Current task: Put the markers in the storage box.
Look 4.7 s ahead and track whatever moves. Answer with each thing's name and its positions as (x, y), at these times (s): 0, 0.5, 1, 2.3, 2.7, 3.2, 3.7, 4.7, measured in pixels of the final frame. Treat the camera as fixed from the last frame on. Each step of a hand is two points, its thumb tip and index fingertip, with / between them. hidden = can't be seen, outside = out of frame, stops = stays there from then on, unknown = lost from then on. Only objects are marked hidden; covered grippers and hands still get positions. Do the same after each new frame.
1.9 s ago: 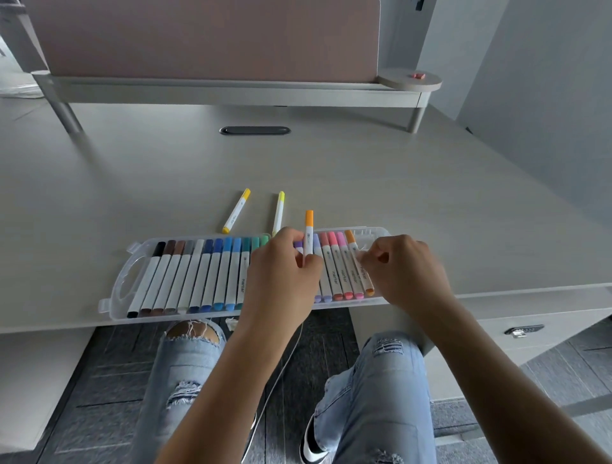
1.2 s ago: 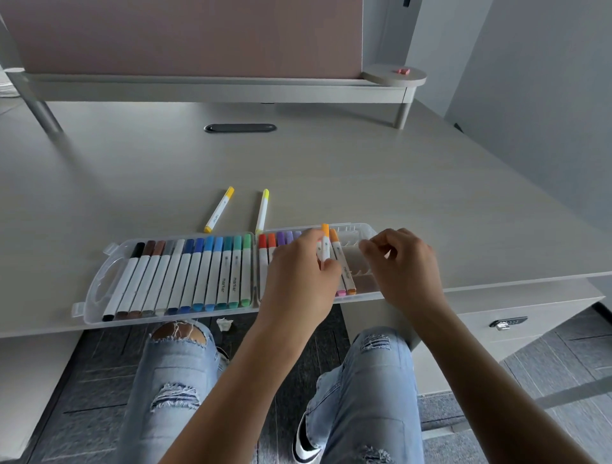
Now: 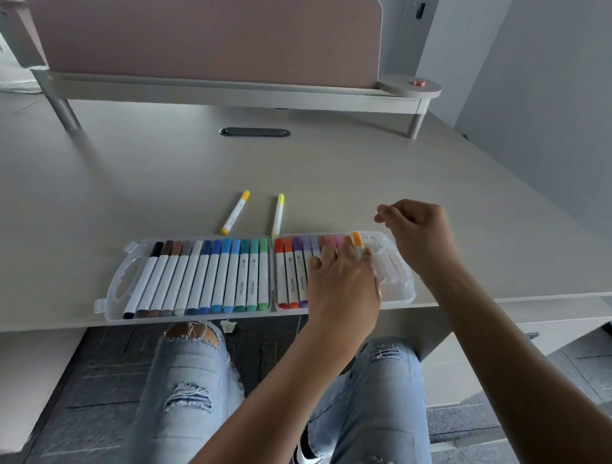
orange-capped white marker: (359, 242) (367, 262) stops
golden-yellow-capped white marker: (235, 212) (235, 212) (235, 212) (251, 190) (330, 228) (372, 243) (370, 246) (377, 267)
lemon-yellow-capped white marker: (278, 215) (278, 215) (278, 215) (292, 202) (383, 220) (412, 246) (413, 248) (385, 265)
left hand: (368, 272)/(361, 246) (321, 233)/(318, 238) (326, 251)/(323, 245) (243, 198)/(242, 202) (337, 229)/(329, 227) (382, 258)/(373, 259) (389, 262)/(376, 269) (361, 277)/(356, 260)
right hand: (379, 207)/(371, 221) (357, 225)/(352, 228) (363, 243)/(359, 241) (284, 196)/(304, 208) (384, 220)/(383, 238) (414, 246)/(415, 263) (415, 248)/(415, 264) (387, 254)/(396, 266)

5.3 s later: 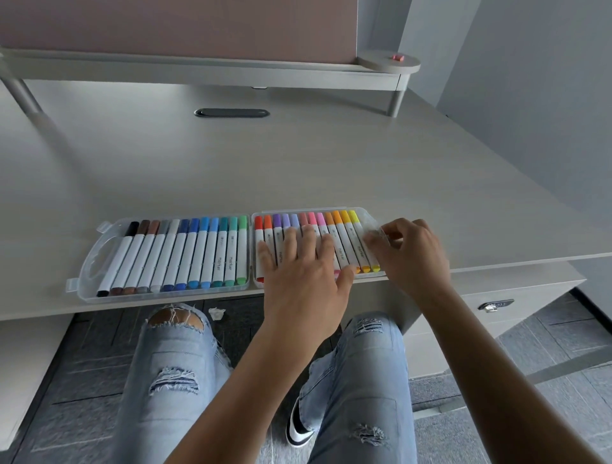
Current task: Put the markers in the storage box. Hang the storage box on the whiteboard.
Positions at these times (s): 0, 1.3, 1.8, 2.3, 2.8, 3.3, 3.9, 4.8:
clear plastic marker storage box: (239, 253) (326, 211) (302, 237) (308, 238) (361, 191) (362, 193) (596, 338) hidden
left hand: (349, 262)/(326, 231) (284, 229)/(281, 228) (195, 244)/(202, 233) (221, 217)/(236, 204) (327, 98)/(317, 137) (323, 106)/(324, 129) outside unknown
right hand: (369, 231)/(378, 235) (374, 165)/(375, 123) (269, 302)/(269, 247) (301, 274)/(301, 242) (409, 150)/(396, 150) (420, 122)/(392, 137) outside unknown

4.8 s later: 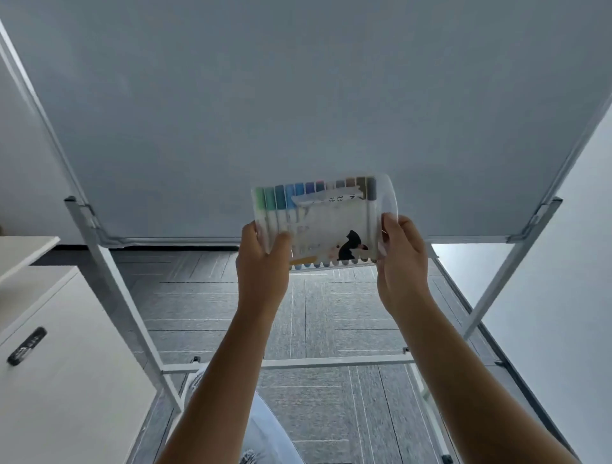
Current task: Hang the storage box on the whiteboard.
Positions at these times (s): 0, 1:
clear plastic marker storage box: (324, 222) (385, 219)
left hand: (286, 233)/(277, 227) (357, 224)/(331, 211)
right hand: (386, 217)/(379, 227) (437, 223)/(436, 225)

